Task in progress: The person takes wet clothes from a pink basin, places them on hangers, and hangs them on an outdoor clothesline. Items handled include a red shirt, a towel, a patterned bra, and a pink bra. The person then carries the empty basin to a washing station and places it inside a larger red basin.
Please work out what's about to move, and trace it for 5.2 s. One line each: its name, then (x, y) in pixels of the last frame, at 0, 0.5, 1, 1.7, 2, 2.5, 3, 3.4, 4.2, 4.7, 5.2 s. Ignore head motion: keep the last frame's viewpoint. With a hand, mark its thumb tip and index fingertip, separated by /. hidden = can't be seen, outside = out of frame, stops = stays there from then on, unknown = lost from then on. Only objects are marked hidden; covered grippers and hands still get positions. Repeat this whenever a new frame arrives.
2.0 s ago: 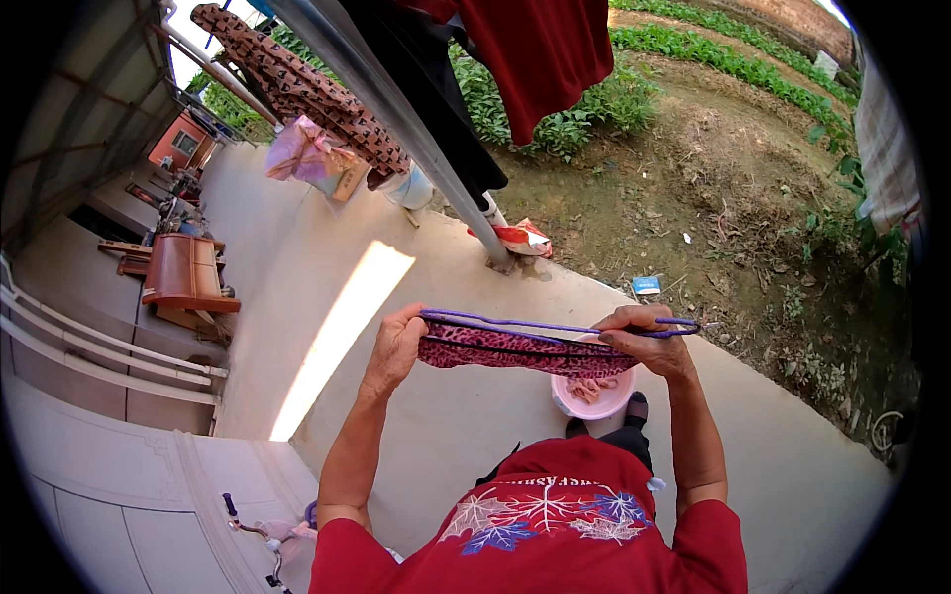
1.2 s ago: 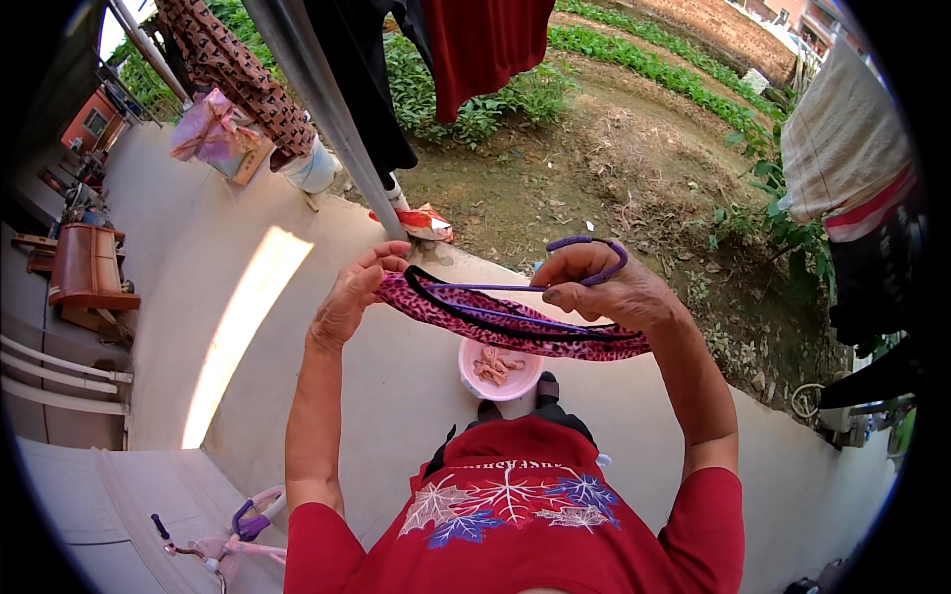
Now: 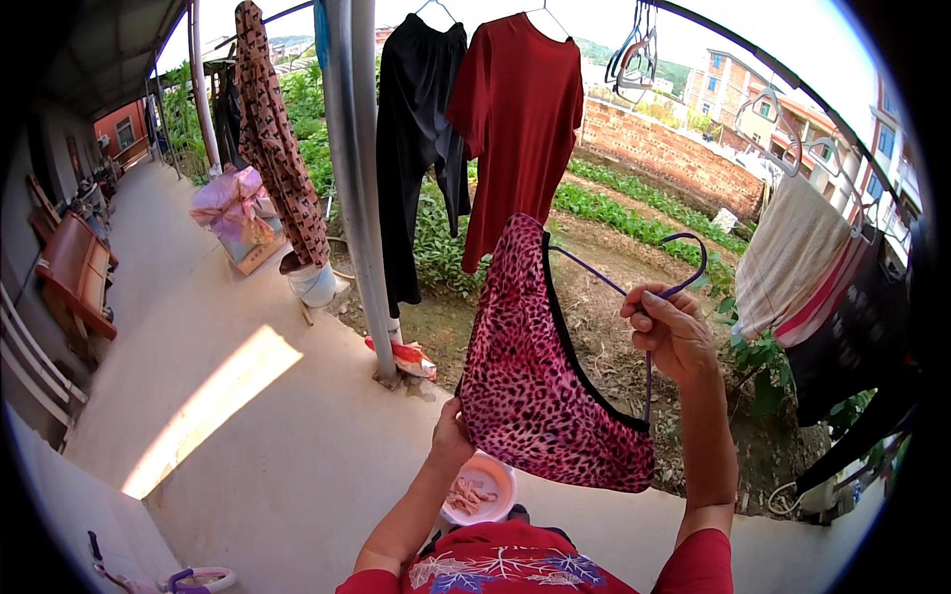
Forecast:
pink leopard-print underwear: (532, 379) (532, 434) (660, 426) (752, 279) (743, 233) (727, 177) (715, 139) (729, 146) hidden hidden hidden
purple wire hanger: (617, 297) (594, 322) (627, 313) (687, 215) (702, 154) (734, 84) (730, 69) (727, 78) hidden hidden hidden
left hand: (461, 400)/(482, 392) (489, 406)/(507, 409) (462, 407)/(459, 408) (677, 342)/(665, 327) (680, 243)/(680, 234) (710, 134)/(708, 130) (714, 97)/(707, 90) (714, 139)/(686, 104) (438, 502)/(429, 495) (451, 535)/(447, 534) (476, 557)/(472, 556)
right hand: (657, 286)/(644, 288) (630, 313)/(610, 299) (632, 307)/(616, 287) (683, 187)/(672, 179) (707, 138)/(697, 128) (714, 111)/(699, 97) (707, 80)/(697, 72) (728, 105)/(720, 97) (582, 504)/(582, 507) (496, 516)/(495, 520) (463, 491)/(465, 483)

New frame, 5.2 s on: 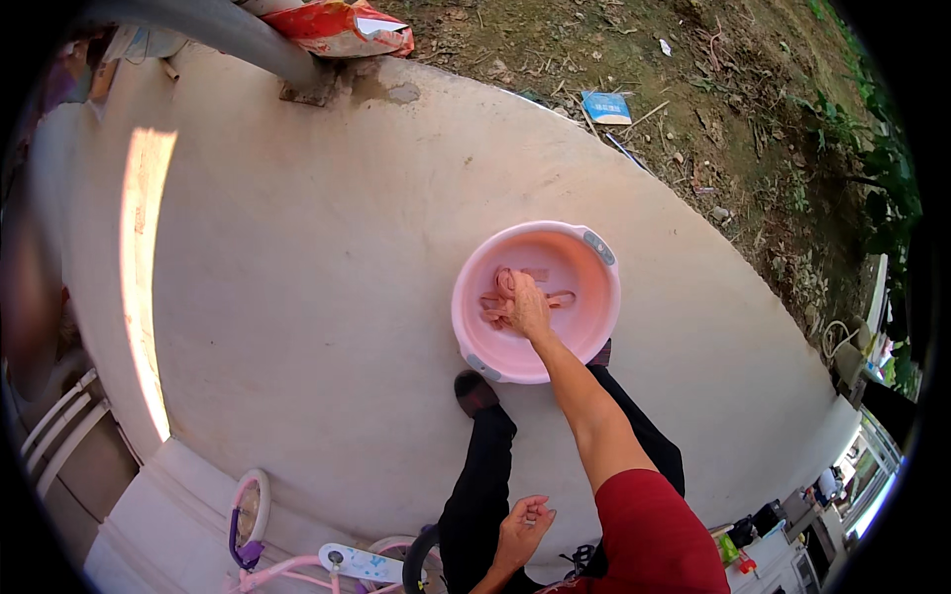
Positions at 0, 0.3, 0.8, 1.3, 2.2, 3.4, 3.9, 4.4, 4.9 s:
peach-pink bra: (510, 303) (508, 302) (575, 434) hidden hidden hidden hidden hidden hidden
left hand: (553, 513)/(545, 499) (557, 506)/(550, 492) (553, 553)/(539, 533) unknown
right hand: (511, 298)/(512, 278) (506, 285)/(510, 279) (578, 447)/(576, 434) unknown

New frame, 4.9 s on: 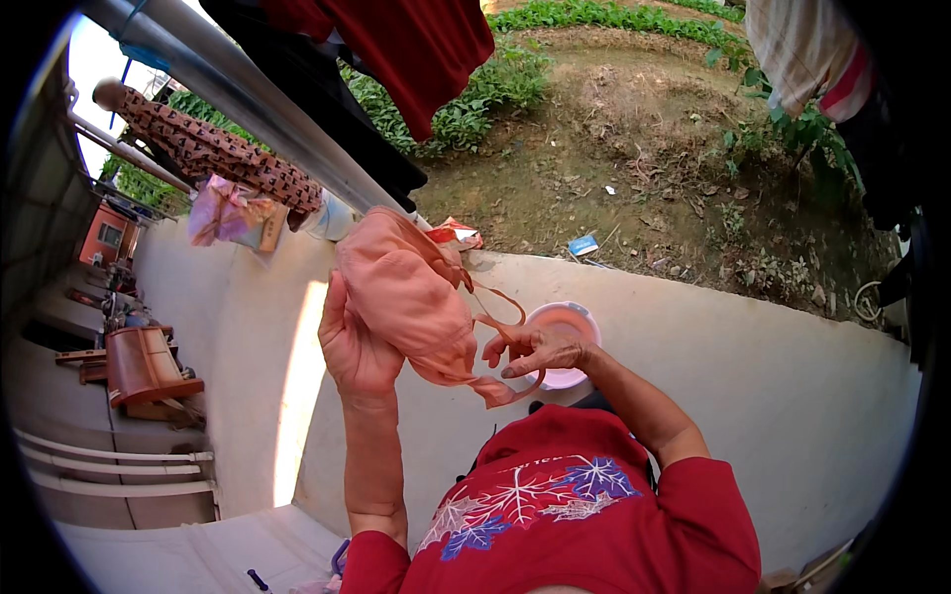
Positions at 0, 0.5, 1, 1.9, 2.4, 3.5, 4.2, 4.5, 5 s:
peach-pink bra: (409, 297) (376, 284) (369, 293) (305, 320) (321, 309) (356, 416) (446, 369) (476, 368) (459, 370)
left hand: (333, 277)/(367, 243) (302, 270)/(337, 237) (294, 274)/(328, 238) (236, 317)/(249, 286) (253, 304)/(272, 273) (295, 419)/(312, 420) (390, 407)/(403, 395) (402, 403)/(425, 391) (436, 347)/(447, 346)
right hand: (506, 378)/(490, 365) (519, 310)/(509, 295) (461, 357)/(432, 342) (515, 329)/(512, 331) (514, 390)/(515, 385) (521, 357)/(523, 357) (560, 209)/(566, 217) (557, 187)/(568, 190) outside

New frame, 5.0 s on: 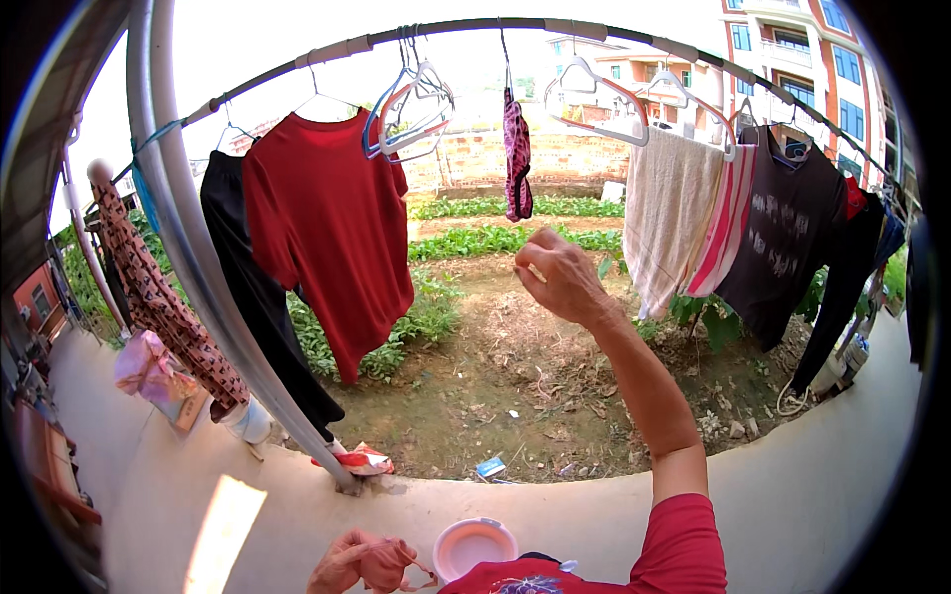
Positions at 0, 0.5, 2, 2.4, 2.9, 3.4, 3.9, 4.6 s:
peach-pink bra: (386, 564) (389, 538) (390, 489) (409, 511) (435, 527) (416, 526) (421, 529) (377, 504)
white and orange hanger: (594, 104) (592, 105) (523, 503) (464, 516) (463, 499) (421, 493) (396, 490) (353, 441)
left hand: (366, 547)/(374, 547) (378, 532)/(384, 537) (375, 470)/(383, 456) (393, 497)/(406, 478) (423, 517)/(438, 499) (405, 516)/(415, 498) (415, 507)/(417, 510) (362, 478)/(341, 482)
right hand: (522, 271)/(523, 266) (610, 101)/(622, 96) (561, 507)/(555, 510) (513, 528)/(504, 532) (527, 513)/(516, 516) (498, 509)/(487, 512) (481, 507)/(470, 507) (462, 465)/(452, 465)

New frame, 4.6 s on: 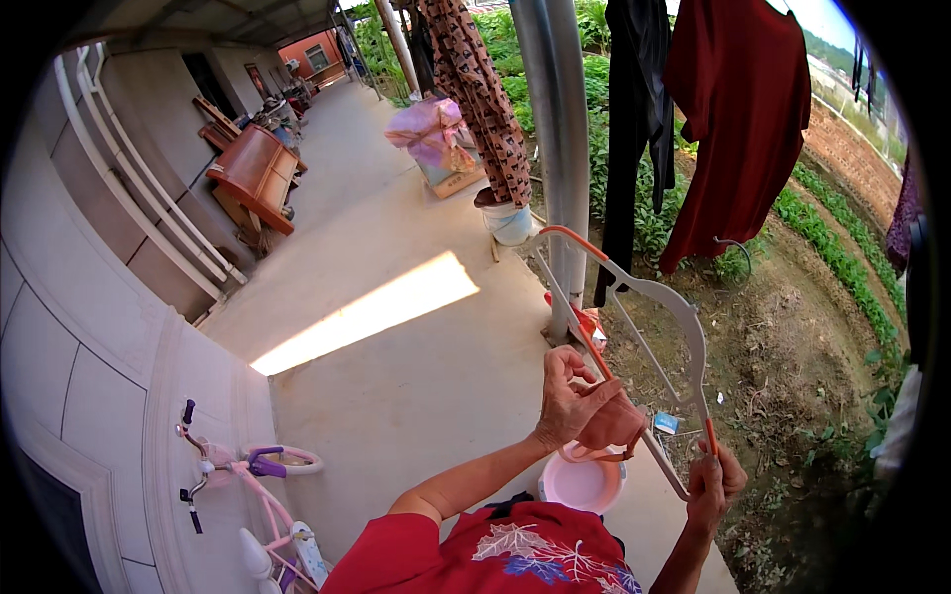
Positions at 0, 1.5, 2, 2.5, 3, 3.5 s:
peach-pink bra: (609, 420) (595, 465) (647, 505) (724, 513) (786, 452) hidden
white and orange hanger: (642, 342) (696, 353) (743, 390) (821, 409) (905, 367) hidden
left hand: (622, 386)/(596, 371) (560, 466)/(568, 457) (598, 480)/(588, 476) (643, 503)/(628, 499) (711, 446)/(710, 443) (704, 436)/(701, 434)
right hand: (710, 457)/(700, 444) (746, 536)/(742, 518) outside/(768, 577) unknown

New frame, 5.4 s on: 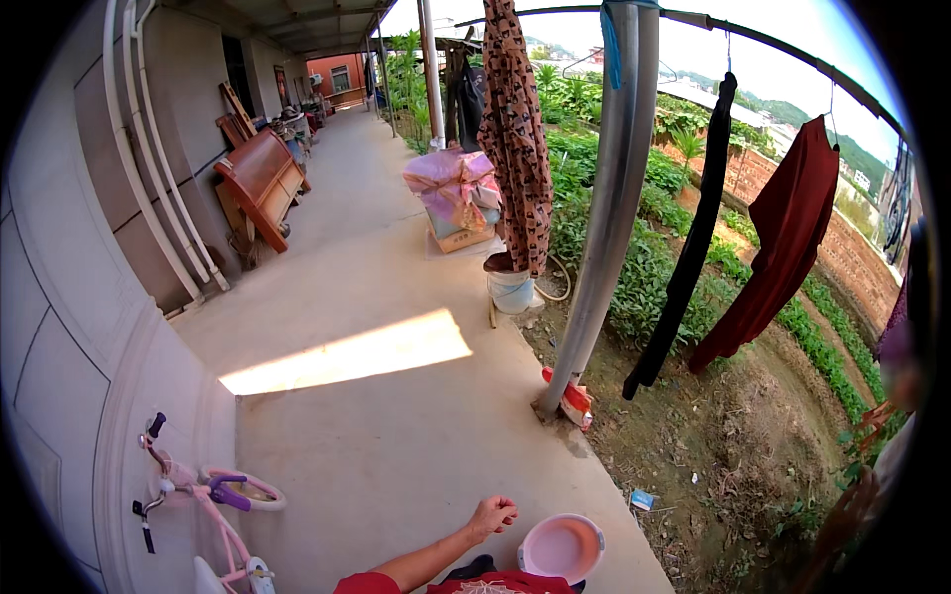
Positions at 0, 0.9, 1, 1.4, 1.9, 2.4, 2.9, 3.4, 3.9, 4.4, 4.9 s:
pink plastic basin: (562, 549) (562, 549) (562, 549) (556, 558) (573, 537) (606, 518) (595, 524) (613, 574) outside hidden hidden
left hand: (516, 508)/(514, 508) (493, 585)/(489, 580) (493, 591)/(491, 584) outside/(493, 591) (500, 593)/(498, 588) (527, 535)/(503, 535) (530, 550)/(531, 544) (541, 587)/(550, 572) outside outside unknown
right hand: (866, 476)/(872, 466) (607, 578)/(627, 571) (584, 586)/(602, 584) (555, 585)/(549, 593) (580, 558)/(577, 561) (635, 552)/(631, 558) (616, 592)/outside outside outside unknown

